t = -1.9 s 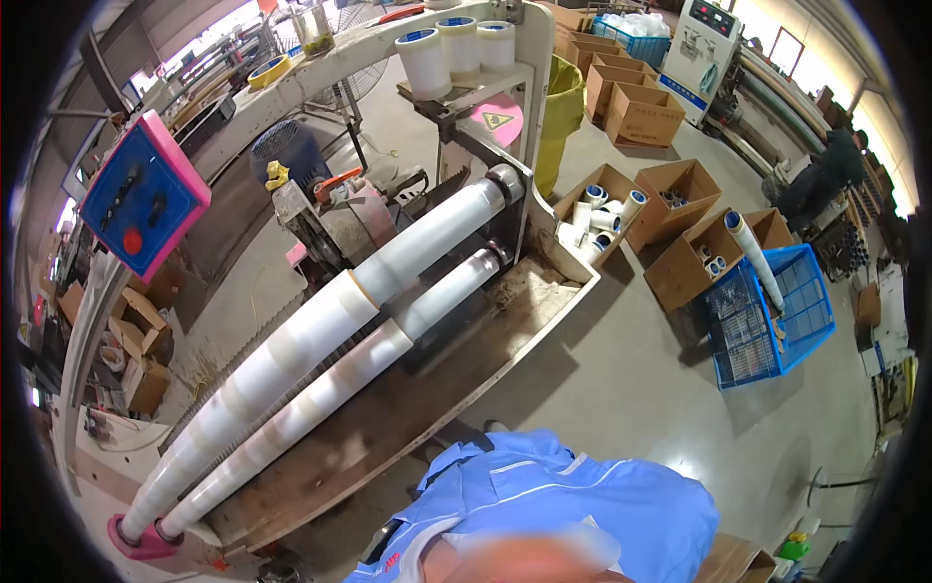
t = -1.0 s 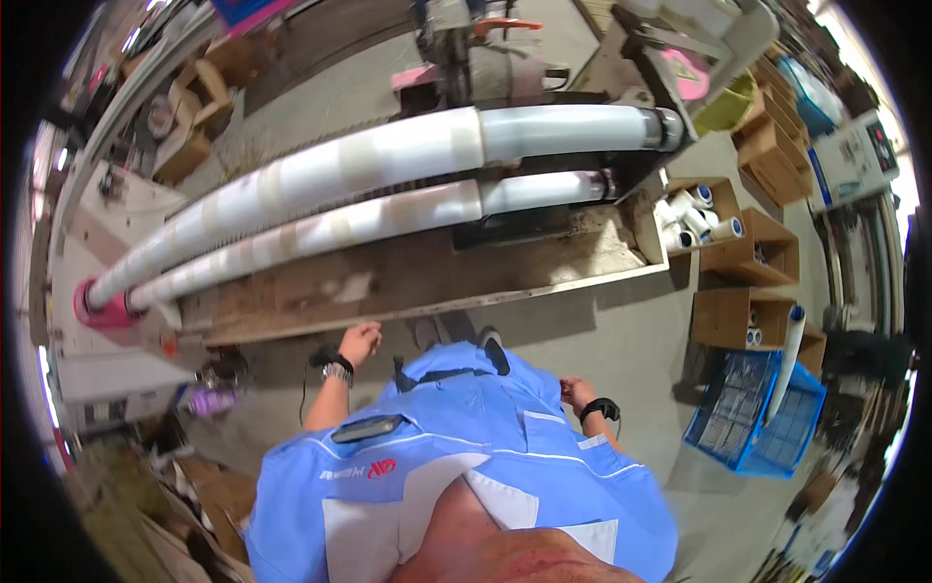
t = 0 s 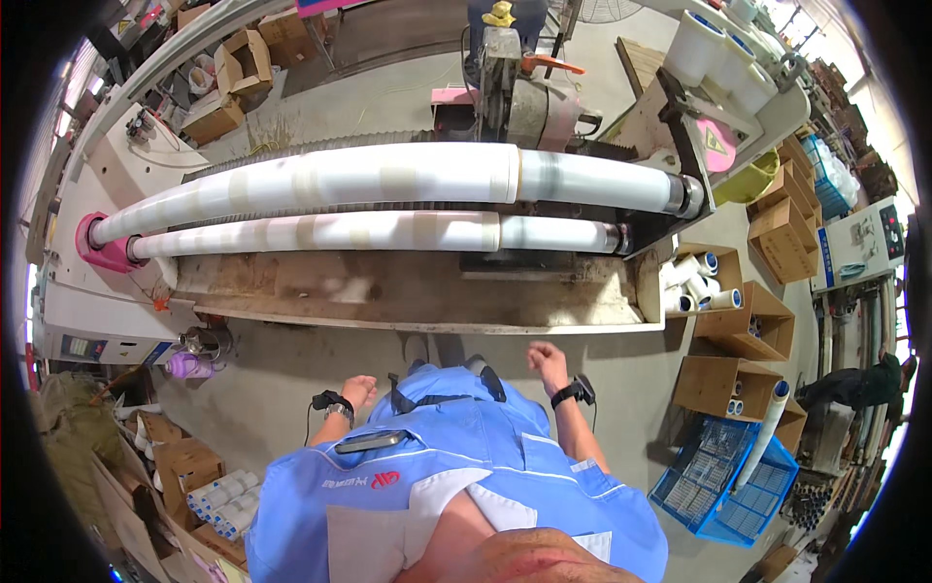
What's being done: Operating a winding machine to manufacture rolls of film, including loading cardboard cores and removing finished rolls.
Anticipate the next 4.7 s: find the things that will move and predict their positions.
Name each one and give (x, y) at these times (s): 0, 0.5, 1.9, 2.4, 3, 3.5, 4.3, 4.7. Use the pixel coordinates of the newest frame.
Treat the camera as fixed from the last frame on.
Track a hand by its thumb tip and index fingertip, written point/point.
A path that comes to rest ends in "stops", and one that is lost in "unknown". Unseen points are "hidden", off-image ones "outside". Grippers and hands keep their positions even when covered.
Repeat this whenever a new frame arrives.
short white film roll segment: (497, 172) (506, 173) (507, 168) (507, 166) (521, 164) (522, 167) (518, 169) (510, 164)
left hand: (371, 384)/(374, 381) (371, 394)/(374, 393) (374, 406)/(380, 404) (362, 434)/(364, 434) (347, 404)/(352, 404) (351, 408)/(357, 408) (349, 404)/(352, 404) (350, 417)/(353, 417)
right hand: (529, 354)/(529, 348) (516, 190)/(515, 149) (539, 195)/(544, 143) (533, 200)/(549, 146) (515, 195)/(544, 143) (511, 189)/(511, 136) (487, 173)/(483, 138) (489, 167)/(479, 132)

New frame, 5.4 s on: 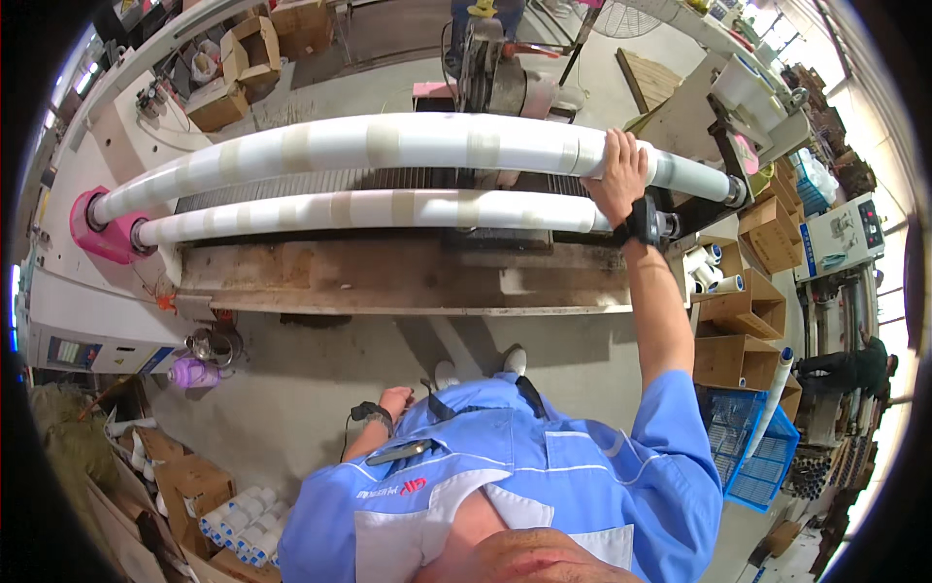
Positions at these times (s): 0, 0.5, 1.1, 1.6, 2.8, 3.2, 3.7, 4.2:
white film roll with blue core: hidden hidden hidden hidden (672, 264) (701, 253) (701, 253) (694, 262)
white film roll with blue core: hidden hidden hidden hidden (648, 273) (648, 273) (649, 274) (678, 255)
left hand: (408, 390)/(413, 391) (418, 371)/(421, 375) (545, 354)/(544, 354) (621, 304)/(618, 307) (685, 249)/(684, 245) stops
right hand: (590, 178)/(610, 132) (564, 403)/(573, 404) (618, 426)/(615, 431) (672, 372)/(666, 374) (653, 284)/(657, 285) (709, 268)/(714, 253) (638, 285)/(636, 285) (662, 284)/(663, 281)

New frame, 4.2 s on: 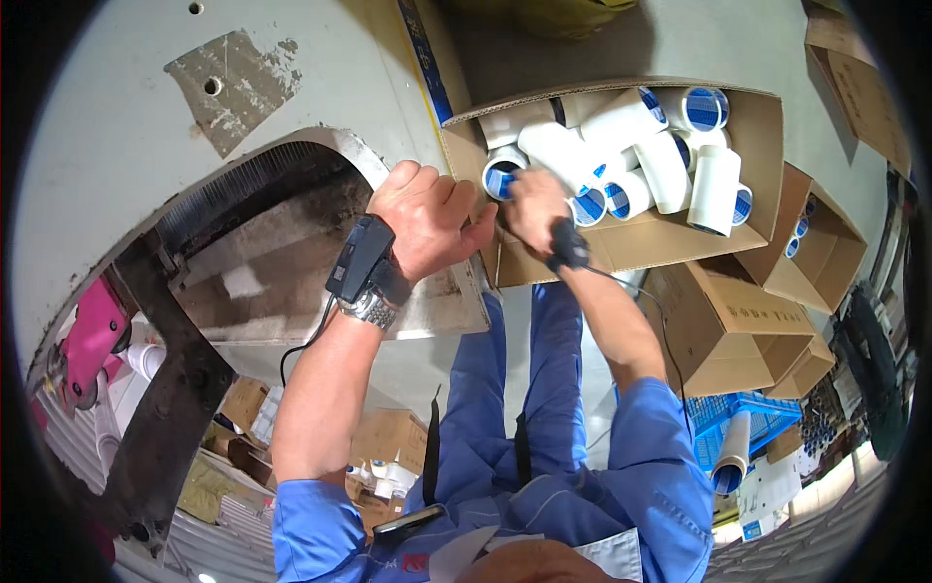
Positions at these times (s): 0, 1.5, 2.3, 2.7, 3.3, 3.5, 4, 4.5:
white film roll with blue core: (542, 216) (535, 211) (535, 211) (514, 220) stops
white film roll with blue core: (561, 154) (573, 159) (542, 125) stops
white film roll with blue core: hidden (585, 211) (574, 192) (576, 197) (576, 197) (576, 197) (562, 210) (562, 202)
right hand: (511, 208)/(519, 196) (596, 184)/(594, 155) (548, 214)/(563, 199) (523, 210)/(532, 197) (569, 163)/(593, 164) (530, 189)/(541, 172) (573, 207)/(574, 200) (585, 202)/(592, 197)

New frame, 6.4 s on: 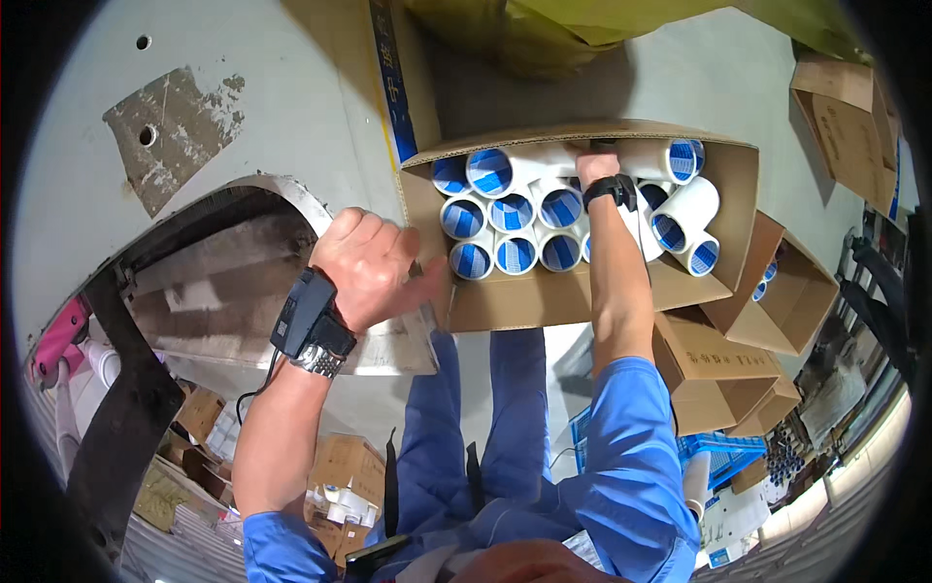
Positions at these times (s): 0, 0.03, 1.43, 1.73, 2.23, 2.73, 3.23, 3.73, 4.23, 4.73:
cardboard box of upright film rolls: (779, 284) (779, 284) (779, 284) (779, 284) (779, 284) (779, 284) (779, 284) (779, 284) (779, 284) (744, 260)
white film roll with blue core: (582, 160) (581, 160) (562, 158) (562, 158) (562, 158) (562, 158) (562, 158) (562, 158) hidden hidden
white film roll with blue core: (641, 227) (641, 227) (619, 187) (602, 185) (601, 186) (601, 186) (601, 186) (601, 186) hidden hidden
white film roll with blue core: (663, 159) (663, 159) (663, 159) (663, 159) (656, 160) (621, 144) (630, 149) (630, 149) hidden hidden
left hand: (423, 258)/(413, 249) (420, 260)/(410, 250) (422, 254)/(412, 246) (424, 259)/(412, 250) (424, 257)/(414, 247) (427, 258)/(410, 247) (426, 251)/(408, 242) (410, 253)/(397, 227) (362, 377)/(354, 369) (376, 442)/(386, 445)
right hand: (570, 142)/(588, 138) (562, 144)/(578, 142) (598, 214)/(604, 216) (600, 182)/(620, 177) (620, 167)/(685, 149) (628, 144)/(625, 142) (644, 247)/(643, 238) (538, 433)/(534, 428) (679, 323)/(699, 320) (677, 253)/(678, 261)

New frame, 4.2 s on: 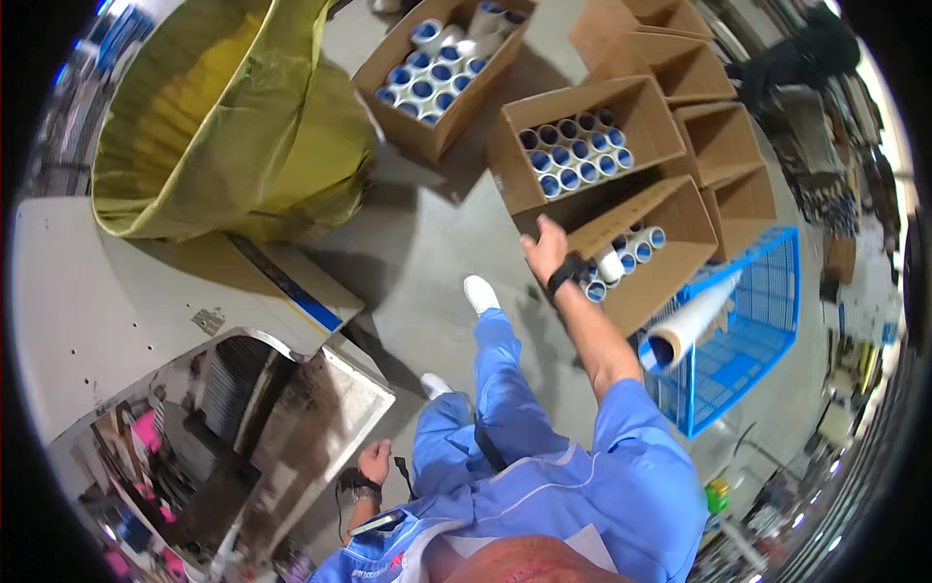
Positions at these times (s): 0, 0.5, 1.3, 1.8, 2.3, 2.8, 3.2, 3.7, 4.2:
cardboard box of upright film rolls: (585, 143) (556, 153) (386, 274) (386, 274) hidden hidden hidden hidden hidden
left hand: (387, 444)/(386, 446) (445, 494)/(460, 495) (448, 519)/(465, 510) (409, 534)/(419, 521) (412, 557)/(417, 548) (427, 534)/(430, 531) outside outside/(366, 580) outside/(309, 581)
right hand: (527, 237)/(539, 220) (525, 203)/(534, 206) (402, 360)/(406, 355) (447, 352)/(449, 353) (299, 497)/(305, 494) (211, 578)/outside (202, 571)/(184, 574) (201, 581)/(186, 574) (208, 578)/(188, 575)

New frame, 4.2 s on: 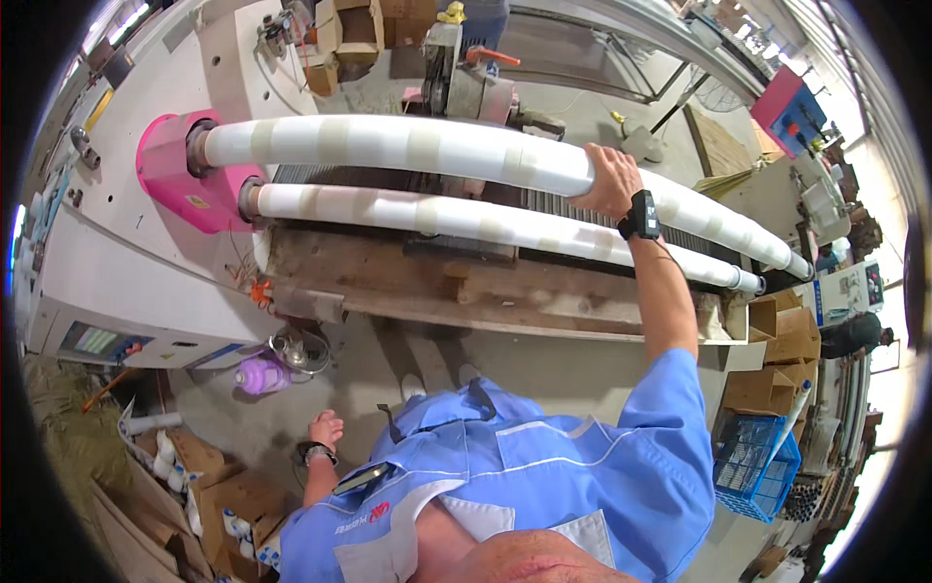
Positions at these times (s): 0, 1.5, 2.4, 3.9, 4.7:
left hand: (330, 413)/(335, 412) (559, 210)/(580, 168) (560, 200)/(557, 162) (595, 202)/(606, 166) (378, 405)/(370, 404)
right hand: (578, 200)/(590, 149) (616, 200)/(622, 162) (616, 192)/(619, 163) (640, 216)/(641, 181) (591, 222)/(598, 156)

